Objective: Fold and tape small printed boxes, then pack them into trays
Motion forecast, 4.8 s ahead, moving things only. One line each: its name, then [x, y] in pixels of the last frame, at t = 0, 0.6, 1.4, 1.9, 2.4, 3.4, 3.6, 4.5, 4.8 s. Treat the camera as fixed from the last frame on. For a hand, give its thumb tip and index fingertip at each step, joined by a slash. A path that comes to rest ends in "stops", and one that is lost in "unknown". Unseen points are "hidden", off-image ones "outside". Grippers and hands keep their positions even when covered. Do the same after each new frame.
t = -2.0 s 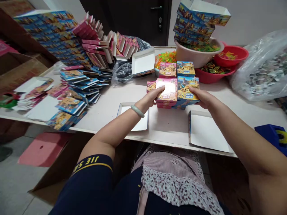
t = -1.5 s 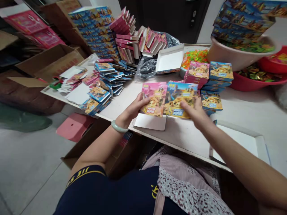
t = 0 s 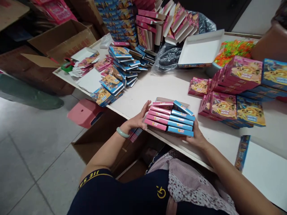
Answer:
bunch of pink and blue boxes: [170, 118] [169, 122] [166, 127] [166, 125] [167, 125] [166, 122] [169, 120] [169, 123] [169, 123]
stack of pink boxes: [220, 107] [220, 107] [220, 107] [220, 107] [220, 107] [220, 107] [220, 107] [220, 101] [218, 100]
stack of blue boxes: [249, 113] [249, 113] [249, 113] [249, 113] [249, 113] [249, 113] [249, 113] [242, 109] [241, 110]
left hand: [144, 129]/[149, 100] [178, 112]/[179, 112] [164, 118]/[168, 116] [166, 116]/[168, 117] [158, 135]/[170, 112] [160, 129]/[172, 109] [165, 119]/[175, 103] [226, 98]/[220, 98] [220, 97]/[218, 97]
right hand: [180, 138]/[193, 116] [185, 133]/[192, 108] [172, 148]/[171, 116] [175, 137]/[174, 112] [175, 139]/[175, 114] [171, 144]/[173, 110] [215, 119]/[216, 101] [243, 104]/[232, 108] [241, 107]/[232, 111]

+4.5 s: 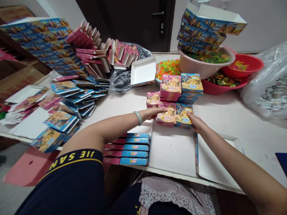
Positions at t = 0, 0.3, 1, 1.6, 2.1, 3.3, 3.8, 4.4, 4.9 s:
bunch of pink and blue boxes: [126, 149] [126, 149] [126, 149] [124, 159] [128, 156] [128, 152] stops
stack of pink boxes: [166, 114] [163, 115] [123, 116] [126, 126] [123, 129] [121, 127] [122, 121] stops
stack of blue boxes: [184, 115] [185, 116] [181, 118] [181, 118] [181, 118] [181, 118] [181, 118] [184, 119] [181, 122]
left hand: [169, 111]/[168, 110] [164, 111]/[164, 110] [122, 129]/[121, 102] [106, 174]/[104, 140] [114, 157]/[109, 136] [114, 129]/[116, 118] [133, 116]/[136, 107] [183, 117]/[181, 111] [172, 136]/[177, 105]
right hand: [185, 110]/[181, 115] [186, 112]/[183, 116] [125, 124]/[125, 101] [124, 122]/[125, 116] [118, 136]/[121, 118] [118, 133]/[125, 119] [197, 107]/[197, 104] [186, 119]/[187, 112] [180, 136]/[195, 112]

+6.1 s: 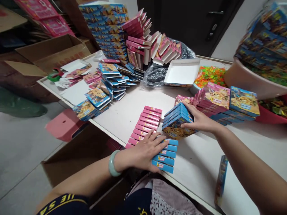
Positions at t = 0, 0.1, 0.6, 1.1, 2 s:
stack of blue boxes: [178, 121] [175, 120] [166, 120] [171, 115] [168, 121]
left hand: [161, 176]/[169, 143] [161, 176]/[170, 143] [161, 173]/[169, 144] [160, 161]/[172, 139] [163, 159]/[172, 140]
right hand: [179, 124]/[181, 101] [176, 124]/[175, 103] [163, 130]/[165, 108] [167, 124]/[171, 103] [160, 127]/[166, 110]

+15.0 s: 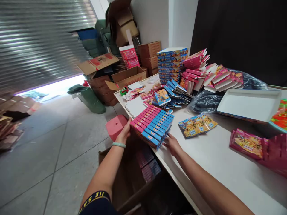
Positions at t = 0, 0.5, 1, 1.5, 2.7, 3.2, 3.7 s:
white-lined cardboard tray: [152, 139] [152, 131] [154, 130] [156, 123] stops
bunch of pink and blue boxes: [147, 130] [146, 119] [144, 120] [147, 114] stops
stack of pink boxes: [152, 112] [151, 105] [150, 107] [156, 99] stops
stack of blue boxes: [165, 118] [162, 112] [161, 113] [162, 109] stops
right hand: [165, 138]/[163, 132] [160, 129]/[160, 123] [157, 132]/[157, 127] [194, 154]/[192, 151] outside outside outside

